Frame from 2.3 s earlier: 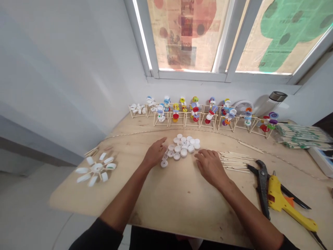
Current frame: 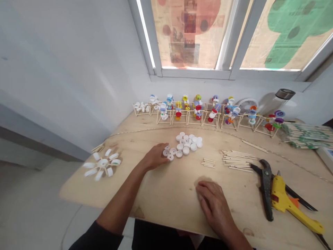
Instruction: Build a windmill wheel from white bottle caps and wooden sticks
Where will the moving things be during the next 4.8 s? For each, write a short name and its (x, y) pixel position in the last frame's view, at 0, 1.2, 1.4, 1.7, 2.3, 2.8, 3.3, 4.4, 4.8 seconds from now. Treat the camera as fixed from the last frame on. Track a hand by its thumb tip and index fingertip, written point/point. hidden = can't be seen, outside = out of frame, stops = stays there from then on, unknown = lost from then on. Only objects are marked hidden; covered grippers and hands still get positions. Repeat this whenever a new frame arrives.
left hand: (168, 160)/(169, 145) (180, 156)/(181, 158) (181, 149)/(182, 150) (182, 152)/(184, 151) (188, 150)/(190, 153) (177, 154)/(178, 147) (203, 147)/(205, 145) (183, 126)/(181, 123) (161, 152)/(170, 154)
right hand: (202, 196)/(195, 189) (202, 197)/(195, 192) (202, 197)/(195, 192) (202, 197)/(195, 191) (201, 197)/(195, 193) (211, 185)/(205, 177) (208, 193)/(202, 185) stops

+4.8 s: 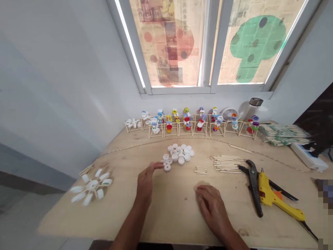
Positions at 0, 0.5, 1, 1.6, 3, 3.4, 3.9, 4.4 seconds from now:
left hand: (154, 165)/(163, 166) (162, 195)/(164, 185) (165, 196)/(169, 191) (166, 197)/(169, 193) (175, 191)/(178, 188) (196, 176)/(198, 176) (196, 175)/(198, 179) (195, 177)/(197, 181)
right hand: (201, 200)/(195, 195) (201, 200)/(196, 196) (202, 201)/(196, 197) (201, 201)/(196, 198) (201, 202)/(195, 198) (201, 201)/(194, 197) (200, 201)/(194, 196) (210, 194)/(206, 183)

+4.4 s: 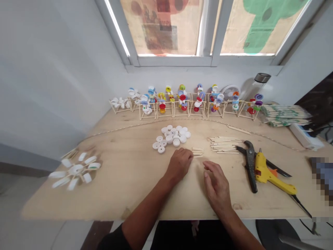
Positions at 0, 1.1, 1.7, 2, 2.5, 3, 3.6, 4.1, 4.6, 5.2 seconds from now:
short wooden stick: (197, 156) (207, 165) (230, 160) (211, 167) (204, 170) (198, 195) (198, 195) (199, 190) (200, 192) (202, 187)
left hand: (192, 157)/(193, 161) (196, 162)/(199, 163) (195, 160)/(197, 162) (191, 158)/(194, 159) (200, 173)/(204, 170) (197, 184)/(199, 192) (197, 189)/(199, 187) (194, 189)/(198, 182) (194, 189)/(198, 188) (202, 187)/(201, 181)
right hand: (207, 174)/(204, 163) (214, 170)/(212, 166) (235, 169)/(236, 164) (217, 173)/(216, 169) (210, 176)/(209, 173) (198, 198)/(197, 199) (200, 199)/(197, 201) (203, 200)/(200, 198) (203, 200)/(201, 199) (204, 193)/(203, 195)

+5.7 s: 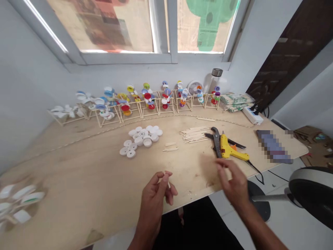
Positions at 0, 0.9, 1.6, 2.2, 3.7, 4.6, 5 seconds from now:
short wooden stick: (169, 183) (163, 178) (163, 175) stops
yellow hot glue gun: (227, 149) (236, 145) (187, 185) (186, 188) (185, 182) (188, 207) (238, 162)
right hand: (219, 168)/(215, 163) (239, 154)/(238, 146) (189, 191)/(189, 191) (188, 191)/(191, 193) (188, 185)/(191, 186) (195, 210)/(189, 198) (232, 164)/(232, 154)

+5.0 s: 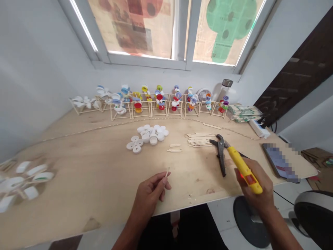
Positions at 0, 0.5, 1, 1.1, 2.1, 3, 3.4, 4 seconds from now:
white bottle cap with center hole: (137, 149) (137, 149) (137, 149) (137, 149) (137, 149) (139, 151) (146, 160) (165, 178)
short wooden stick: (167, 174) (167, 173) (164, 173) (163, 173) (156, 177) (176, 166) (176, 167) (180, 174)
yellow hot glue gun: (243, 169) (229, 155) (231, 160) stops
left hand: (168, 179)/(170, 175) (169, 179)/(171, 175) (165, 177)/(169, 172) (164, 177)/(167, 171) (157, 183)/(157, 183) (137, 155)/(138, 150) (145, 165)/(145, 159) (164, 184)/(167, 176)
right hand: (236, 173)/(237, 162) (232, 157)/(229, 152) (241, 165)/(239, 153) (239, 166)/(237, 155) (154, 178)/(153, 182) (174, 170)/(174, 173) (175, 171)/(175, 175) (181, 178)/(180, 179)

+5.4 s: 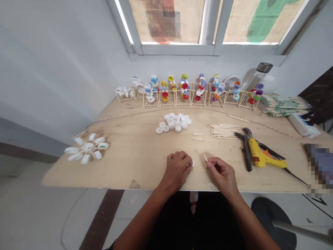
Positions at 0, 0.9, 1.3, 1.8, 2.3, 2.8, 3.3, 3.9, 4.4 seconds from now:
short wooden stick: (206, 159) (203, 161) (201, 164) (197, 163) (196, 164) (196, 162) (196, 163) stops
left hand: (189, 168)/(192, 169) (138, 232)/(142, 231) (188, 169)/(189, 160) (189, 167)/(191, 162) stops
right hand: (207, 164)/(205, 165) (205, 165)/(204, 166) (205, 168)/(203, 169) (201, 166)/(198, 167) stops

